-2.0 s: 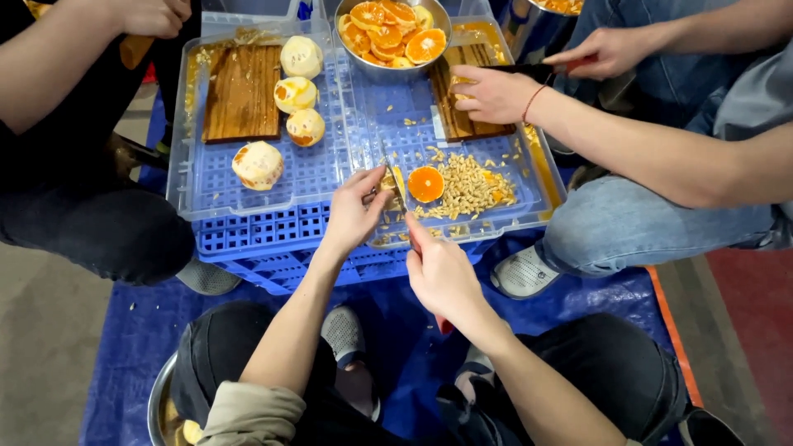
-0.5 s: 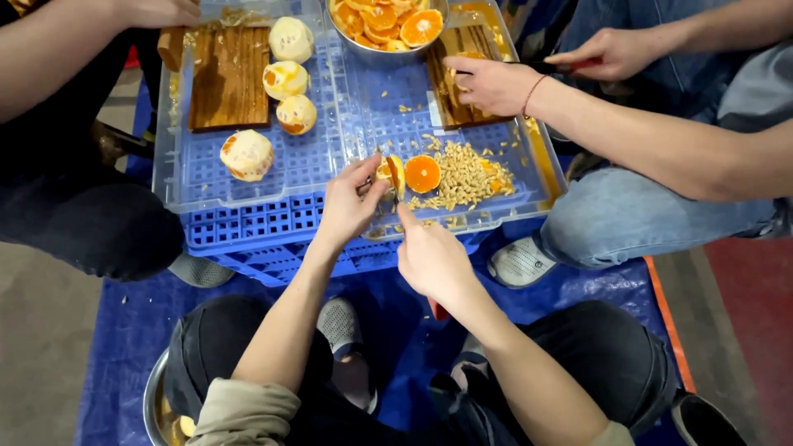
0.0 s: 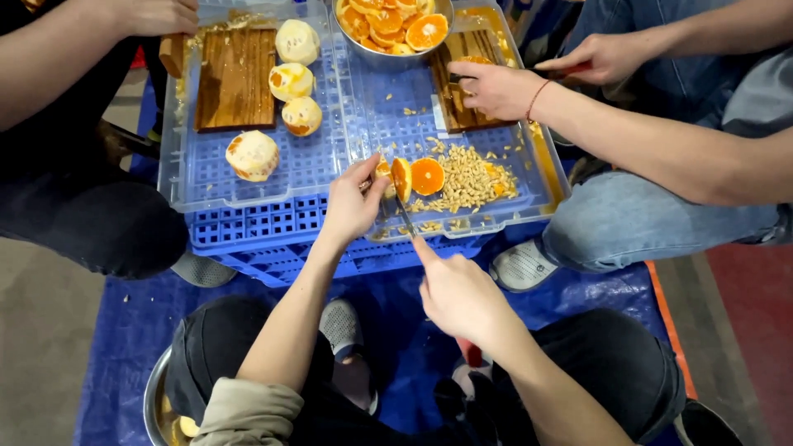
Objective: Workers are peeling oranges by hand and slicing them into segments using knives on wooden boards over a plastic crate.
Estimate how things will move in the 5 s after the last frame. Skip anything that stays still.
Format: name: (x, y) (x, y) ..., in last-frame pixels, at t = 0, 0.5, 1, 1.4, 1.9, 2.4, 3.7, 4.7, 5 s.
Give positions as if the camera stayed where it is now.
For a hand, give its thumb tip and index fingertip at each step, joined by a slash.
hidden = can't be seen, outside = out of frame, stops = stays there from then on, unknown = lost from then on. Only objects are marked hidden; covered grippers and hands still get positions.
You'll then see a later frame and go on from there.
knife with red handle: (429, 266) (452, 241) (422, 231) (419, 234) (412, 238) (408, 228) (400, 225) (419, 258) (444, 272)
round orange slice with star-shaped core: (401, 178) (422, 180) stops
left hand: (388, 177)/(378, 153) (380, 176)/(376, 152) (383, 178)/(377, 155) (383, 176)/(376, 154) (386, 178)/(380, 157) (384, 179)/(377, 157) (388, 180)/(381, 161) (381, 175)/(376, 156) (366, 173)/(373, 154)
right hand: (429, 282)/(414, 241) (454, 263)/(441, 219) (424, 257)/(417, 212) (420, 261)/(414, 218) (413, 264)/(406, 221) (408, 249)/(402, 209) (403, 241)/(400, 203) (417, 272)/(411, 235) (446, 278)/(428, 246)

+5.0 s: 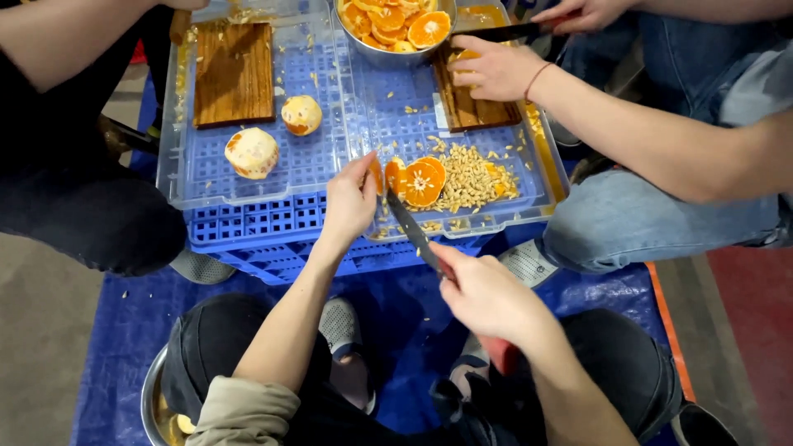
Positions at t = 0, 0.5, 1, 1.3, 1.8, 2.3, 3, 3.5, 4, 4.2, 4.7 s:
knife with red handle: (445, 273) (456, 212) (433, 212) (429, 215) (424, 220) (453, 201) (446, 213) (461, 211) (461, 213) (464, 211) (475, 206)
left hand: (367, 172)/(374, 152) (389, 169)/(386, 162) (413, 175)/(417, 190) (410, 184)/(409, 204) (408, 186)/(405, 206) (401, 192)/(403, 199) (429, 186)/(428, 177) (458, 173)/(442, 152) (464, 174)/(459, 165) (467, 178)/(467, 173) (447, 186)/(453, 180)
right hand: (447, 278)/(429, 246) (458, 222)/(458, 187) (438, 224)/(438, 190) (432, 228)/(435, 193) (424, 231)/(430, 197) (453, 215)/(463, 179) (446, 227)/(453, 199) (463, 231)/(465, 203) (461, 229)/(466, 206) (463, 230)/(471, 206) (471, 223)/(481, 200)

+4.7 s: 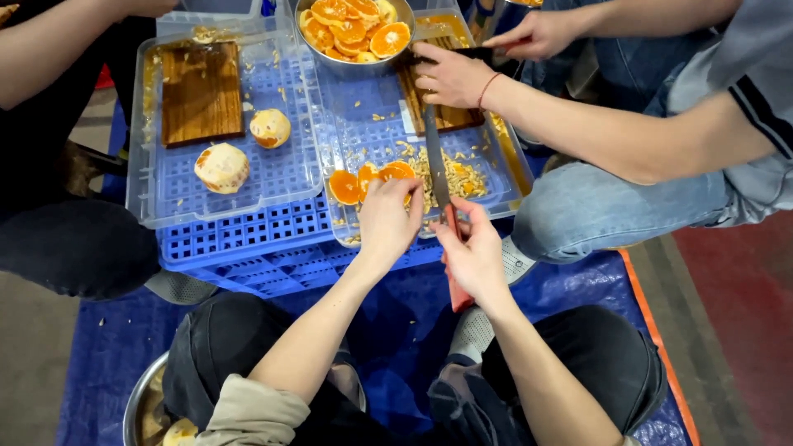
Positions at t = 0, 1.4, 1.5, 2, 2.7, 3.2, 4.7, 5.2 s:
knife with red handle: (445, 208) (401, 151) (387, 156) (387, 149) (406, 142) (395, 126) (403, 146) (412, 127)
orange end slice: (344, 187) hidden hidden hidden (349, 178) (335, 158) (363, 135) (382, 112)
left hand: (417, 191)/(422, 185) (347, 198)/(349, 182) (338, 198)/(338, 184) (348, 205)/(344, 172) (362, 191)/(355, 163) (340, 154)/(338, 139) (365, 136)/(348, 119) (108, 331)/(125, 328)
right hand: (442, 225)/(451, 202) (394, 166)/(405, 129) (378, 172)/(390, 136) (381, 171)/(386, 132) (395, 162)/(403, 132) (394, 133)/(389, 120) (371, 140)/(383, 137) (389, 117)/(404, 118)

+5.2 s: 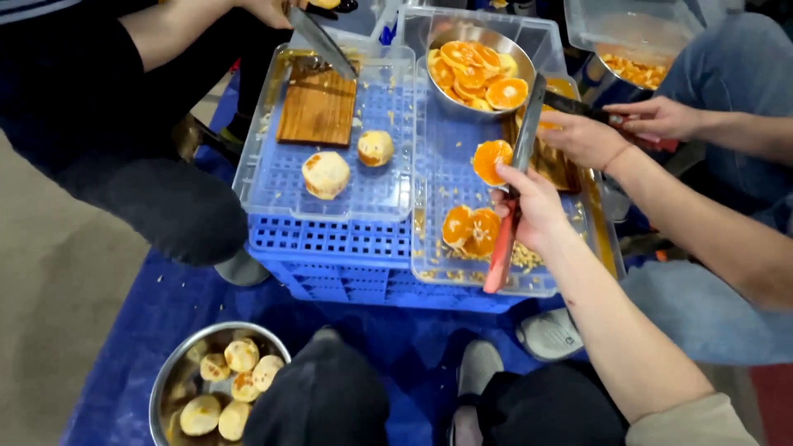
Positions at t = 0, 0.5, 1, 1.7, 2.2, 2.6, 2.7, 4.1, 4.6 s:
knife with red handle: (515, 183) (519, 158) (521, 194) (488, 238) (459, 226) (476, 223) (476, 222) (533, 207) (523, 211)
orange end slice: (493, 162) (497, 133) (493, 171) (461, 211) (421, 214) (440, 208) (441, 207) (484, 97) (484, 97)
left hand: (176, 296)/(190, 297) (290, 12)/(308, 14) (209, 361)/(229, 370) (418, 208)/(420, 189) (425, 198)/(431, 195) (439, 193)/(439, 185) (438, 192)/(438, 183) (465, 128)/(462, 116) (473, 225)/(471, 196)
right hand: (495, 168)/(509, 172) (496, 143)/(503, 147) (490, 172)/(505, 179) (465, 198)/(479, 204) (431, 207)/(441, 208) (449, 204)/(460, 205) (449, 203)/(459, 205) (533, 187)/(531, 186) (521, 192)/(524, 189)

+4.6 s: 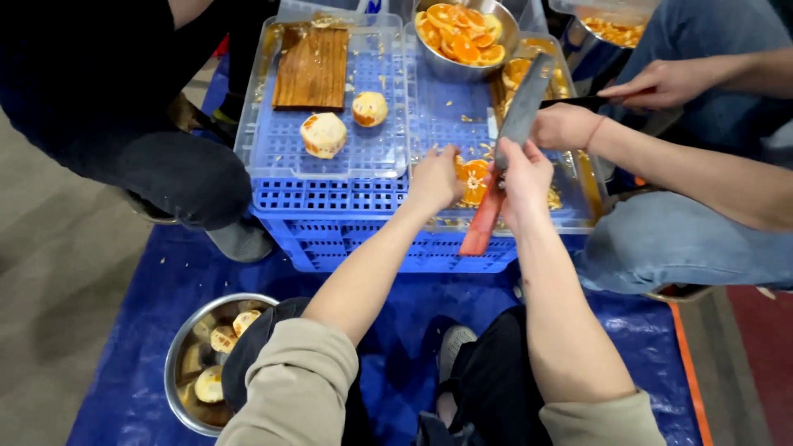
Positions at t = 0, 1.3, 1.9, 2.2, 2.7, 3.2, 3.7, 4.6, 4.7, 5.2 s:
knife with red handle: (504, 159) (489, 168) (514, 180) (517, 185) (531, 199) (530, 203) (526, 204) (521, 200) (518, 202) (522, 210)
round orange slice with seeds: (456, 172) (449, 141) (438, 147) (433, 149) (428, 149) (428, 150) (427, 153) (435, 150) (435, 147) (430, 142)
left hand: (460, 181)/(456, 154) (452, 146)/(446, 136) (444, 140)/(433, 136) (442, 144)/(427, 135) (439, 145)/(427, 132) stops
right hand: (501, 140)/(505, 138) (469, 154)/(477, 152) (495, 173)/(503, 162) (499, 172)/(504, 168) (498, 185)/(505, 180) (495, 185)/(500, 183) (490, 187)/(497, 184) (487, 184)/(495, 179) (482, 186)/(489, 182) (483, 190)/(493, 186)

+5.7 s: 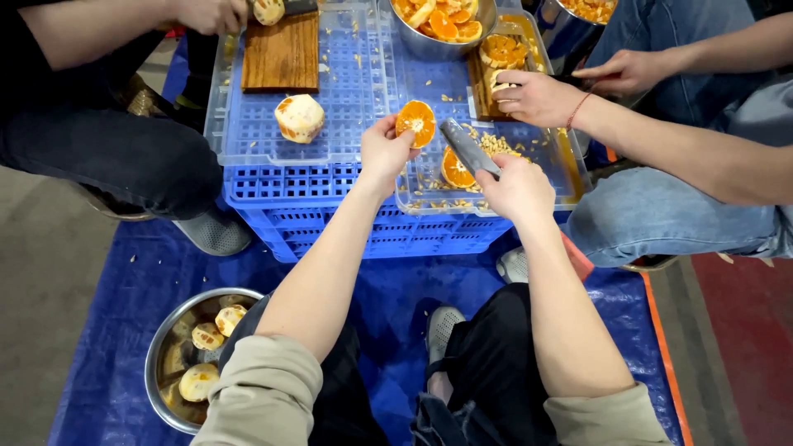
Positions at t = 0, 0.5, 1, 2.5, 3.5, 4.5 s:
knife with red handle: (511, 193) (506, 187) (498, 176) (512, 189) (510, 191) (511, 196)
right hand: (474, 174)/(486, 169) (476, 167)/(488, 164) (472, 158)/(483, 153) (476, 168)/(485, 166) (471, 172)/(478, 170) (469, 172)/(476, 173)

